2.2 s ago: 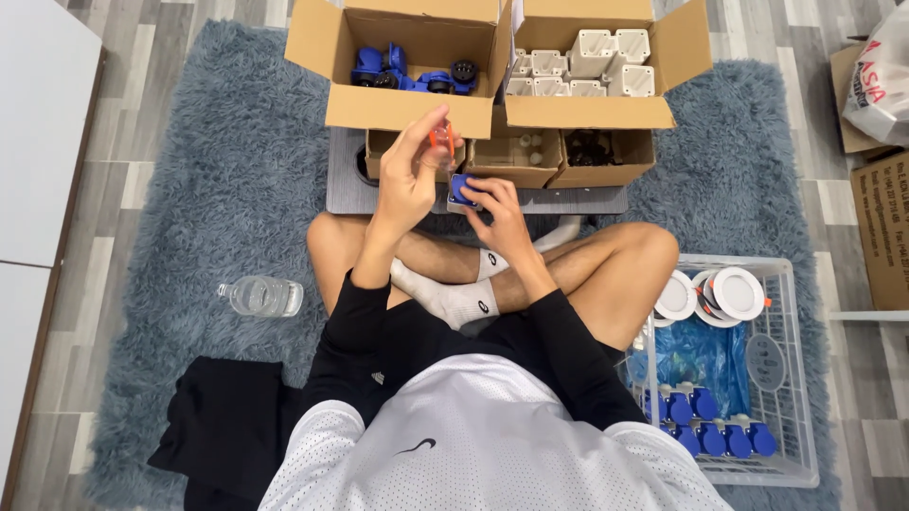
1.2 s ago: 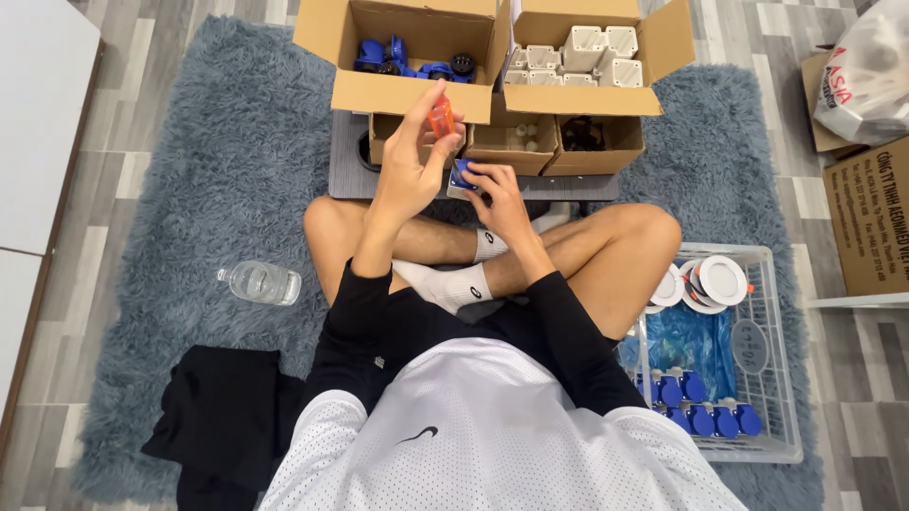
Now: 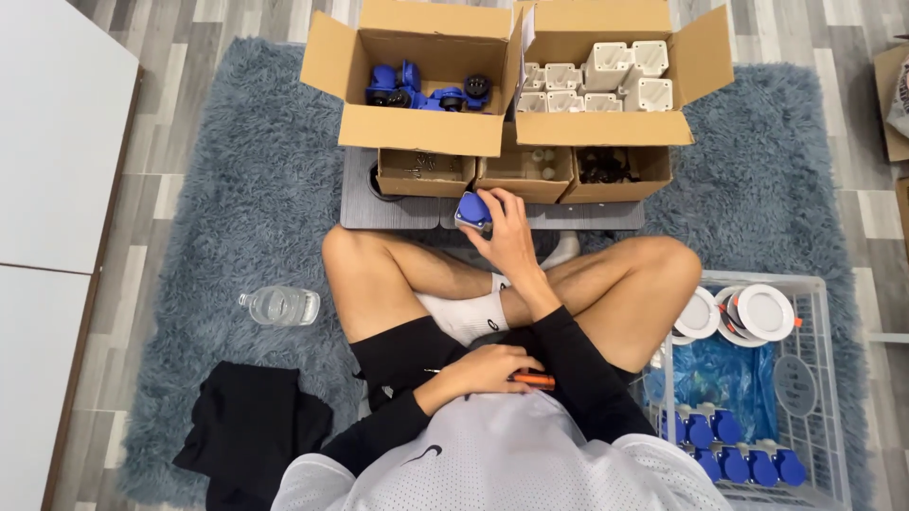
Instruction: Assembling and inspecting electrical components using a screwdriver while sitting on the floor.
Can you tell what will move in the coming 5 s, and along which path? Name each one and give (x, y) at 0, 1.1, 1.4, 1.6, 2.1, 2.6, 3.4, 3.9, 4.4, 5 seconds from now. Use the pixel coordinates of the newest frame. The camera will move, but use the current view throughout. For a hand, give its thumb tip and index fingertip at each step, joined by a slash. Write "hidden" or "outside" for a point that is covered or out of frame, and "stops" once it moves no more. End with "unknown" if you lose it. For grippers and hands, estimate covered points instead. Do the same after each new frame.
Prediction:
orange-handled screwdriver: (514, 378) (486, 329) stops
assembled blue and white socket: (474, 212) (475, 285) (478, 280) (483, 275) (483, 284) (487, 278) (487, 283) stops
left hand: (528, 393)/(537, 372) (457, 268)/(480, 271) (473, 286)/(477, 260) (486, 300)/(482, 258) (467, 271)/(486, 266) (492, 311)/(483, 260) (489, 298)/(487, 266) (466, 272)/(481, 267) (479, 299)/(483, 268) (481, 306)/(481, 265)
right hand: (461, 225)/(477, 190) (472, 308)/(481, 268) (493, 288)/(492, 260) (492, 289)/(493, 263) (485, 307)/(487, 266) (493, 289)/(498, 259) (498, 286)/(498, 259) (485, 303)/(489, 267) (490, 294)/(493, 262) (491, 301)/(495, 269)

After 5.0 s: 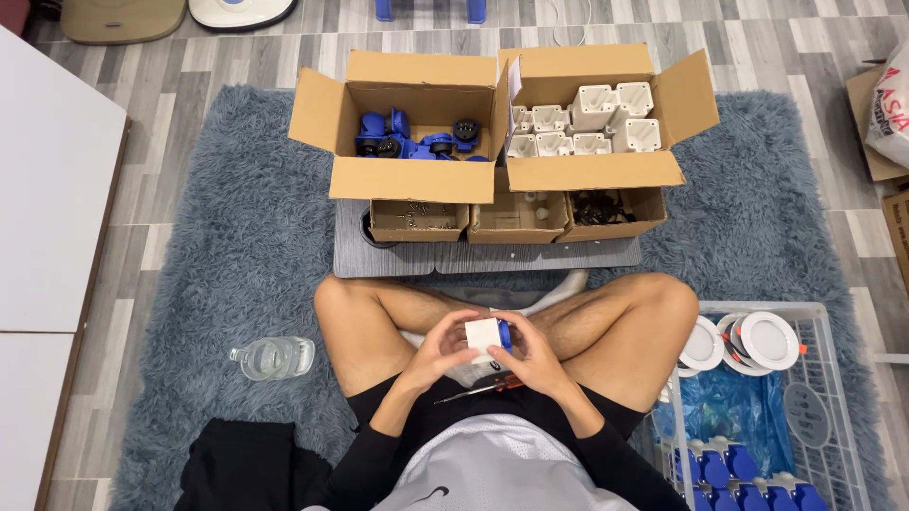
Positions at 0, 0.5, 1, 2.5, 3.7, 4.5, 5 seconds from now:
orange-handled screwdriver: (490, 387) (490, 387) (490, 387) (513, 367) (490, 361) stops
assembled blue and white socket: (487, 338) (486, 341) (506, 346) (748, 465) (742, 412) stops
blue socket cap with black insert: hidden hidden hidden hidden hidden (408, 109) (412, 168)
left hand: (480, 356)/(477, 313) (476, 344)/(484, 324) (502, 375)/(500, 344) (509, 373)/(516, 360) (425, 163)/(407, 125) (419, 129)/(411, 100) (424, 192)/(417, 140)
right hand: (490, 350)/(491, 316) (487, 364)/(486, 331) (507, 350)/(504, 325) (739, 460)/(739, 446) (636, 277)/(639, 272) (638, 267)/(639, 262) (629, 224)/(629, 212)

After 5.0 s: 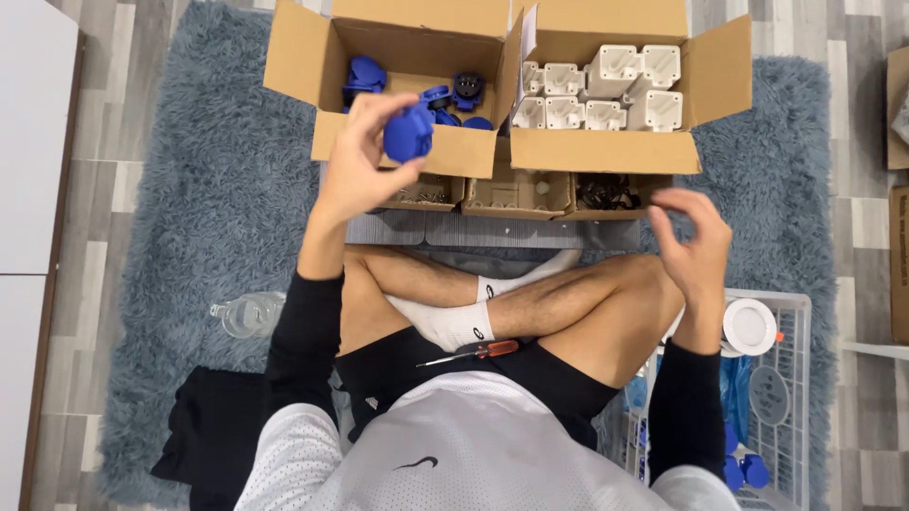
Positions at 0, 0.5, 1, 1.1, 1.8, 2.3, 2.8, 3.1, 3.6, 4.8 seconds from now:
blue socket cap with black insert: (408, 133) (444, 220) (467, 250) (472, 252) (479, 248) (479, 245) (478, 242) (479, 244) (479, 241) (472, 206)
black rubber gasket: hidden hidden hidden hidden hidden hidden hidden hidden (623, 204) (472, 201)
left hand: (421, 163)/(416, 99) (461, 250)/(442, 203) (481, 265)/(456, 251) (484, 270)/(461, 256) (491, 270)/(483, 255) (491, 264)/(485, 257) (490, 265)/(481, 256) (484, 264)/(478, 250) (488, 262)/(479, 243) (457, 211)/(460, 212)
right hand: (652, 214)/(655, 201) (594, 196)/(596, 193) (586, 187)/(599, 191) (583, 187)/(597, 192) (589, 182)/(615, 193) (597, 195)/(623, 179) (604, 190)/(618, 173) (615, 187)/(627, 177) (625, 208)/(624, 203) (488, 213)/(484, 210)

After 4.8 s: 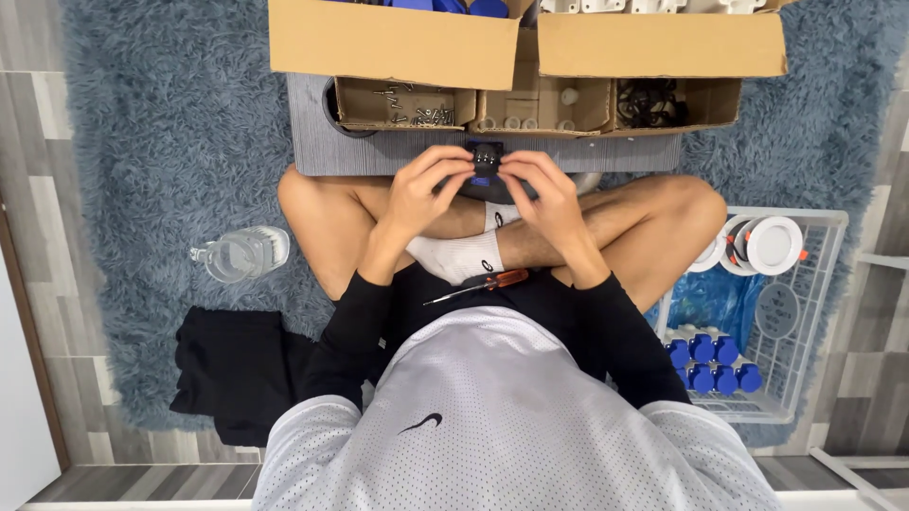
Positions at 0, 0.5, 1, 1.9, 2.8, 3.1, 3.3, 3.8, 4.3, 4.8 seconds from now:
blue socket cap with black insert: (486, 163) (486, 170) (486, 178) (488, 172) (478, 168) (489, 185) (493, 208) (488, 225) (488, 210) (485, 209)
white plastic socket housing: outside outside outside hidden hidden hidden hidden outside (701, 153) (558, 220)
left hand: (468, 169)/(471, 171) (468, 176)/(474, 176) (472, 182)/(477, 182) (485, 195)/(474, 178) (493, 189)/(466, 147) (498, 207)/(477, 157) (502, 237)/(480, 182) (489, 258)/(482, 203) (499, 235)/(495, 182) (506, 238)/(492, 172)
right hand: (505, 171)/(501, 169) (505, 179)/(501, 176) (502, 186)/(498, 183) (507, 183)/(500, 183) (498, 184)/(495, 180) (611, 114)/(608, 111) outside outside (717, 155)/(728, 134) (537, 253)/(562, 186)

